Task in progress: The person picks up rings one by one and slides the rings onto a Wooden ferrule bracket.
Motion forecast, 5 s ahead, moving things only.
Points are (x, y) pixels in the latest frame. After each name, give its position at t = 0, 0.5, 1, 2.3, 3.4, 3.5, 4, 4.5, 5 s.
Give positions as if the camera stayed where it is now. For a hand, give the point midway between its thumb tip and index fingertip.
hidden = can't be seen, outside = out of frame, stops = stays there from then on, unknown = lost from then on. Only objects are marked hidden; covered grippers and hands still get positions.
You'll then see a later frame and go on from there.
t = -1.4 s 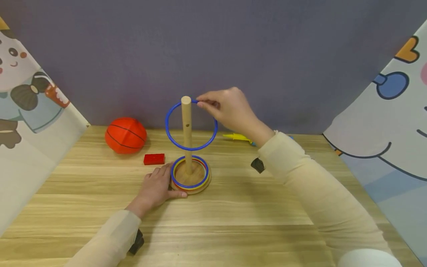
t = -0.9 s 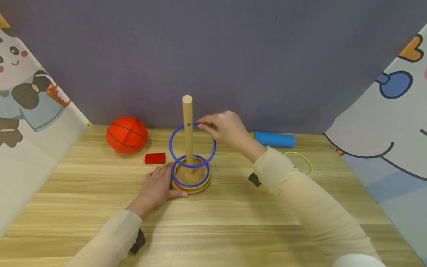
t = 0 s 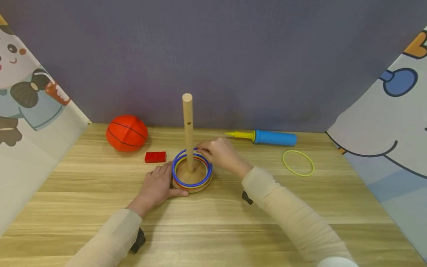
right hand: (197, 150) (197, 153) (197, 156) (196, 155) (243, 145) (253, 144) (291, 144) (308, 153) (311, 157)

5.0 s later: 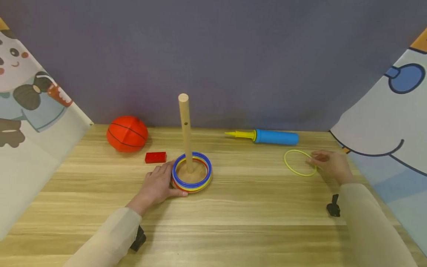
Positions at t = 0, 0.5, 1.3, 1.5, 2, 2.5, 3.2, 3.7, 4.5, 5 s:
yellow plastic ring: (300, 162) (299, 166) (298, 170) (297, 171) (291, 168) (273, 164) (230, 157) (194, 125) (191, 129) (191, 153)
right hand: (313, 157) (310, 160) (311, 160) (311, 159) (303, 154) (283, 147) (238, 135) (209, 100) (202, 110) (200, 136)

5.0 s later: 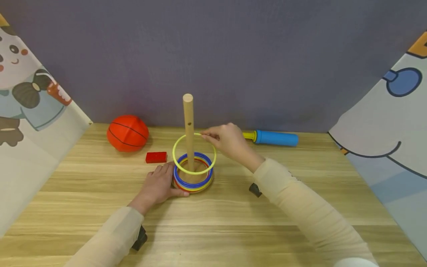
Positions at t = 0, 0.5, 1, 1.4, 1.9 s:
yellow plastic ring: (194, 154) (194, 162) (193, 170) stops
right hand: (202, 136) (202, 147) (200, 154) stops

